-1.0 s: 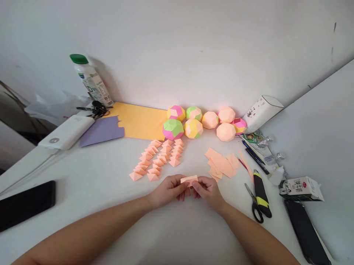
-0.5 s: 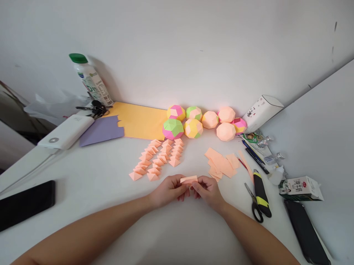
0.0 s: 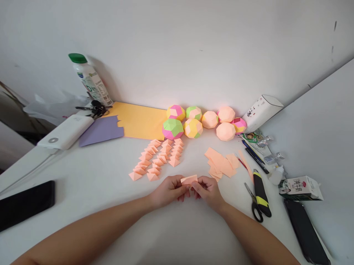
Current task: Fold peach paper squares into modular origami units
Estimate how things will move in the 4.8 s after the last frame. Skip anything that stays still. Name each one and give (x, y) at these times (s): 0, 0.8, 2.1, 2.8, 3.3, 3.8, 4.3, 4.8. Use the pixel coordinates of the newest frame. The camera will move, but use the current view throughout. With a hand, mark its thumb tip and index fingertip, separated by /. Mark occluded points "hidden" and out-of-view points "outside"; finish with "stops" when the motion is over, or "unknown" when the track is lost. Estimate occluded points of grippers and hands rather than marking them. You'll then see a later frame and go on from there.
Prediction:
left hand: (191, 185)/(188, 192) (191, 185)/(189, 193) (191, 189)/(186, 193) (188, 190)/(186, 195) (189, 188)/(189, 185) (187, 191)/(189, 177) (187, 181)/(185, 173) (187, 177)/(181, 177)
right hand: (193, 183)/(195, 190) (192, 184)/(195, 191) (191, 190)/(189, 192) (199, 187)/(201, 189) (192, 187)/(191, 191) (193, 188)/(196, 192) (195, 183)/(196, 188) (198, 190)/(195, 174)

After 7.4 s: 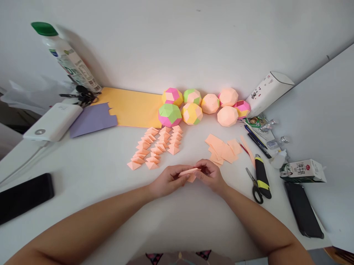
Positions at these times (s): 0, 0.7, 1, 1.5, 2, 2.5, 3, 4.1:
left hand: (190, 175)/(197, 175) (191, 175)/(195, 182) (192, 175)/(192, 185) (191, 173)/(194, 174) (192, 173)/(192, 172) (192, 172)/(191, 171) (191, 171)/(188, 173) (191, 173)/(187, 176)
right hand: (195, 172)/(196, 169) (195, 172)/(196, 172) (196, 172)/(196, 174) (196, 172)/(194, 170) (196, 174)/(191, 168) (195, 172)/(191, 170) (195, 173)/(191, 174) (194, 173)/(191, 176)

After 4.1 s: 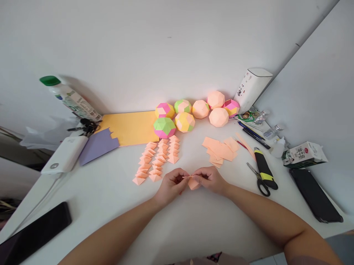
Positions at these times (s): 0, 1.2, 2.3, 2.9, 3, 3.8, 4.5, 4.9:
left hand: (191, 177)/(188, 181) (190, 181)/(188, 183) (191, 181)/(188, 184) (189, 176)/(185, 177) (189, 175)/(186, 174) (185, 172)/(182, 168) (188, 174)/(186, 169) (188, 173)/(186, 169)
right hand: (194, 177)/(192, 180) (198, 179)/(198, 182) (195, 180)/(195, 183) (196, 177)/(199, 178) (195, 177)/(198, 179) (199, 177)/(201, 178) (196, 177)/(197, 173) (195, 178)/(196, 176)

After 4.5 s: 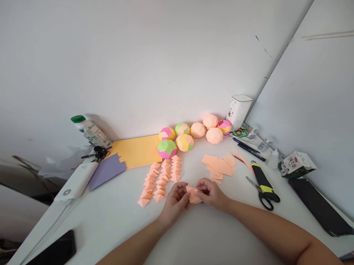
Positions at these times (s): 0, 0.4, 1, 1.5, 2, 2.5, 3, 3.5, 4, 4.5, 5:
left hand: (189, 191)/(187, 186) (189, 190)/(187, 186) (189, 190)/(187, 185) (190, 190)/(189, 189) (190, 190)/(191, 190) (189, 190)/(188, 186) (189, 190)/(189, 192) (190, 194)/(192, 186) (191, 193)/(195, 192) (192, 195)/(197, 191) (193, 196)/(198, 191)

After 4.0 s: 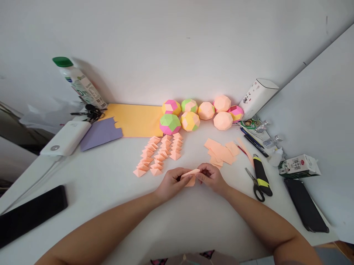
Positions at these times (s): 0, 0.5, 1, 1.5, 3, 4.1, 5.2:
right hand: (196, 174)/(199, 175) (196, 176)/(194, 174) (197, 176)/(196, 174) (197, 176)/(199, 178) (197, 176)/(197, 176) (197, 176)/(199, 176) (203, 167)/(204, 170)

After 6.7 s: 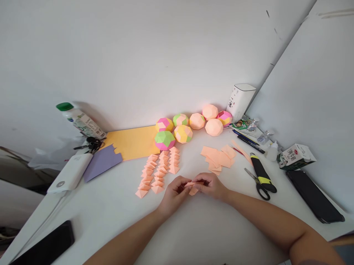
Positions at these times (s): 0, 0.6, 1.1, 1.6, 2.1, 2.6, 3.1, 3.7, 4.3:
peach origami paper: (192, 188) (191, 191) (189, 192) (189, 188) (189, 191) (192, 192) (193, 195) (190, 191) (192, 191)
left hand: (191, 185)/(192, 183) (191, 184)/(191, 188) (188, 182)/(185, 189) (187, 182)/(185, 188) (191, 187)/(189, 193) (187, 186)/(184, 191) (193, 190)/(190, 194) (188, 185)/(185, 189) (189, 185)/(185, 189)
right hand: (194, 185)/(193, 185) (193, 186)/(193, 188) (193, 187)/(194, 189) (195, 184)/(195, 188) (194, 189)/(195, 192) (198, 187)/(202, 191) (196, 191)/(197, 192) (200, 185)/(203, 186) (199, 186)/(202, 187)

